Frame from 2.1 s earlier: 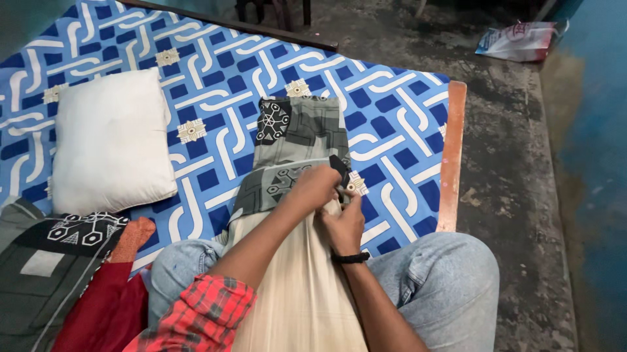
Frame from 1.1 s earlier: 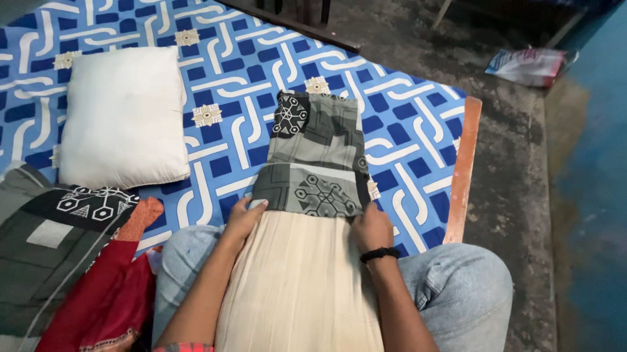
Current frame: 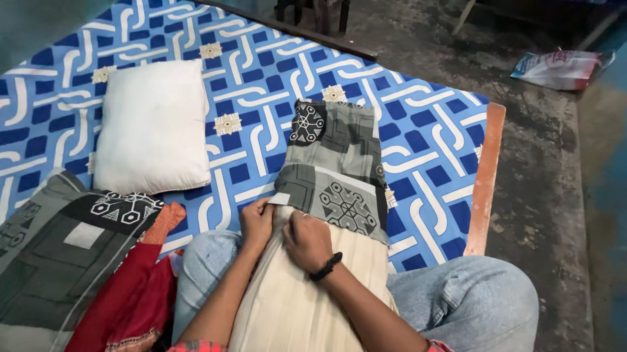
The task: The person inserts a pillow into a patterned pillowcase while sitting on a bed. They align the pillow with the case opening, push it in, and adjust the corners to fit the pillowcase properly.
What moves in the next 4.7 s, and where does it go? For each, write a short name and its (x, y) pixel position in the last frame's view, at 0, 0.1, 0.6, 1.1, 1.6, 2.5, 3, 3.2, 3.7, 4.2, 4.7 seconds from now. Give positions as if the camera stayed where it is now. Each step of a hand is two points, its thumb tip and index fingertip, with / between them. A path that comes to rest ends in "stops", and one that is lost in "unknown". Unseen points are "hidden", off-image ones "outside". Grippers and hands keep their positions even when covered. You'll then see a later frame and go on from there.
cream pillow: (299, 288) (297, 290) (296, 290) (320, 276) (313, 281) (333, 292) (327, 288) (316, 287) (304, 287) (293, 303) (292, 316)
grey patterned pillowcase: (333, 168) (332, 167) (327, 168) (329, 165) (334, 166) (343, 167) (346, 171) (343, 174) (328, 171) (331, 174) (332, 177)
left hand: (273, 203)/(275, 198) (265, 203)/(267, 197) (275, 217)/(271, 212) (278, 217)/(274, 211) (277, 238)/(277, 236) (384, 213)/(382, 213) (354, 235)/(357, 216) (306, 232)/(305, 205) (267, 223)/(261, 216) (269, 222)/(275, 215) (259, 233)/(260, 226)
right hand: (284, 225)/(293, 225) (286, 223)/(295, 222) (280, 232)/(284, 227) (367, 236)/(384, 237) (359, 230)/(376, 246) (363, 231)/(407, 206) (361, 238)/(377, 240) (358, 242)/(374, 243) (333, 231)/(355, 232) (272, 245)/(287, 248) (282, 227)/(286, 227)

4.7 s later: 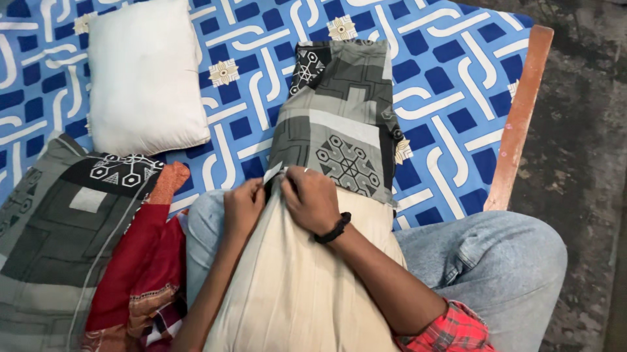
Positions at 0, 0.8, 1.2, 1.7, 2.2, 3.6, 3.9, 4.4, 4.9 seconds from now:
cream pillow: (299, 269) (317, 248) (320, 245) (339, 247) (344, 254) (301, 258) (307, 255) (308, 256) (322, 236)
grey patterned pillowcase: (338, 122) (324, 127) (334, 122) (349, 121) (356, 124) (334, 132) (341, 127) (344, 129) (332, 122)
left hand: (261, 186)/(262, 179) (267, 192)/(263, 193) (290, 200)/(278, 199) (381, 175)/(387, 164) (387, 184)/(390, 182) (258, 183)/(265, 168) (269, 176)/(268, 169) (273, 184)/(273, 177) (273, 182)/(270, 174)
right hand: (282, 180)/(287, 181) (340, 196)/(347, 192) (360, 196)/(377, 201) (379, 190)/(386, 190) (385, 193)/(386, 196) (268, 207)/(289, 205) (282, 198)/(292, 195) (282, 191)/(290, 188) (346, 195)/(353, 182)

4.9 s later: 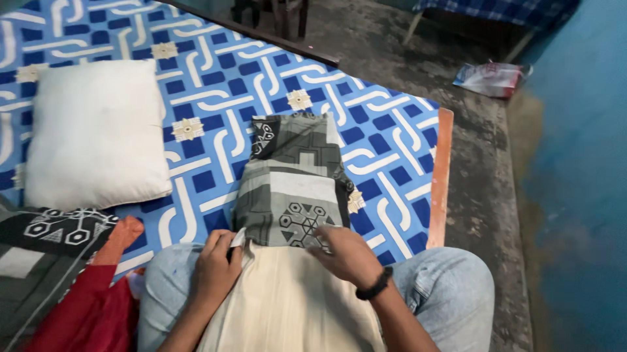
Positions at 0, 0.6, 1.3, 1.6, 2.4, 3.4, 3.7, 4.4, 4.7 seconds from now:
cream pillow: (289, 293) (294, 305) (317, 288) (312, 291) (310, 302) (285, 316) (268, 331) (278, 327) (273, 336)
grey patterned pillowcase: (294, 184) (306, 186) (316, 187) (308, 187) (307, 190) (299, 194) (289, 192) (302, 191) (299, 195)
left hand: (239, 242)/(236, 234) (260, 246)/(255, 236) (353, 233)/(356, 224) (350, 244)/(360, 227) (373, 234)/(369, 231) (244, 259)/(244, 229) (231, 248)/(235, 232) (232, 255)/(232, 246) (236, 255)/(234, 248)
right hand: (310, 249)/(315, 237) (330, 248)/(347, 239) (344, 245)/(354, 237) (342, 249)/(352, 241) (343, 250)/(348, 257) (331, 252)/(346, 258) (243, 261)/(265, 261) (270, 249)/(273, 245) (247, 268)/(256, 265)

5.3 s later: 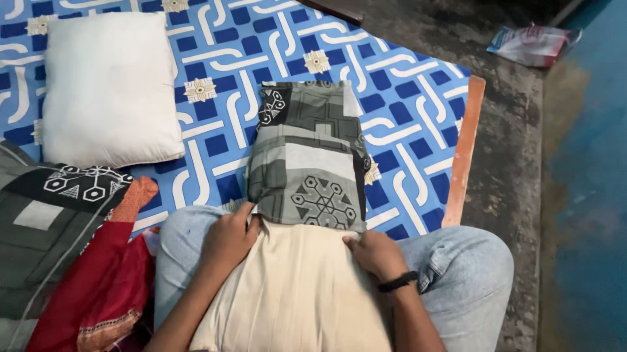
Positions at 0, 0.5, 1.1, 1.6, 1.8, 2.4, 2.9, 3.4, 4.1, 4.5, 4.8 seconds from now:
cream pillow: (296, 284) (302, 291) (326, 288) (324, 288) (314, 285) (294, 278) (276, 286) (284, 281) (294, 273) (295, 266) (292, 277)
grey patterned pillowcase: (310, 158) (318, 161) (330, 158) (328, 161) (322, 160) (315, 161) (313, 165) (316, 162) (313, 159) (305, 159) (299, 162)
left hand: (259, 217)/(255, 207) (272, 232)/(259, 228) (357, 204)/(359, 200) (370, 223)/(376, 215) (323, 224)/(330, 207) (237, 224)/(239, 203) (243, 213)/(245, 212) (240, 219)/(237, 213) (254, 217)/(248, 212) (258, 219)/(241, 210) (250, 219)/(240, 207)
right hand: (342, 236)/(361, 244) (344, 229)/(359, 232) (347, 232)/(366, 201) (346, 234)/(347, 230) (347, 225)/(358, 230) (338, 226)/(346, 229) (250, 243)/(272, 237) (270, 221)/(278, 220) (341, 232)/(362, 226) (334, 225)/(355, 213) (346, 216)/(345, 203)

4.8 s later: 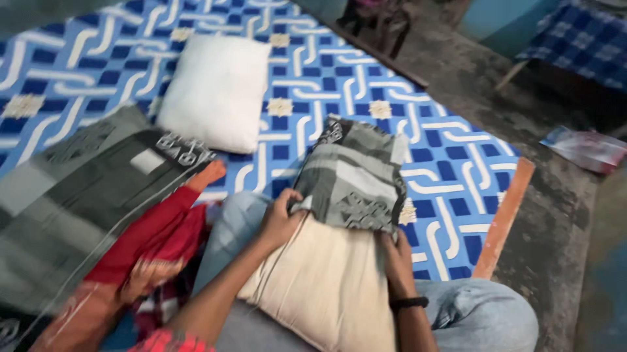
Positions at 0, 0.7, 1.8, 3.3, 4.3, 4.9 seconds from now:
cream pillow: (323, 274) (232, 257) (164, 274) (164, 277) (161, 275) (162, 280)
grey patterned pillowcase: (355, 176) (217, 134) (54, 189) (56, 188) (43, 190) (49, 193)
left hand: (304, 211)/(298, 199) (144, 179)/(142, 170) (110, 251)/(73, 242) (114, 256)/(105, 239) (62, 304)/(50, 292) (58, 291)/(54, 291)
right hand: (384, 235)/(386, 225) (310, 172)/(300, 149) (180, 203)/(193, 204) (178, 208)/(188, 206) (35, 290)/(25, 281) (80, 289)/(70, 275)

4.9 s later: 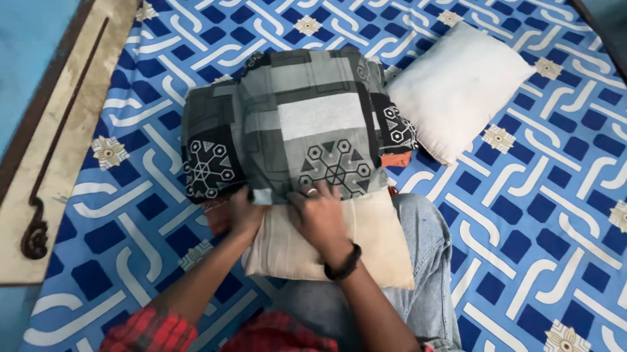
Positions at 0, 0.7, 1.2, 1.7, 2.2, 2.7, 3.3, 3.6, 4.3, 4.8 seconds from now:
cream pillow: (328, 237) (345, 243) (329, 241) (325, 245) (336, 251) (321, 237) (319, 232) (328, 231) (319, 245) (335, 248)
grey patterned pillowcase: (312, 122) (328, 125) (323, 125) (323, 127) (325, 127) (321, 127) (312, 119) (313, 117) (321, 132) (319, 128)
left hand: (267, 187)/(263, 184) (370, 200)/(365, 178) (380, 188)/(382, 183) (397, 193)/(392, 190) (388, 210)/(401, 196) (275, 216)/(253, 188) (246, 197)/(258, 197) (257, 195)/(261, 187) (261, 199)/(253, 189) (377, 205)/(387, 190)
right hand: (291, 206)/(293, 191) (371, 211)/(392, 193) (364, 221)/(375, 198) (359, 219)/(365, 208) (375, 213)/(376, 204) (371, 204)/(391, 203) (277, 199)/(275, 182) (280, 205)/(278, 193) (370, 213)/(387, 211) (362, 229)/(382, 203)

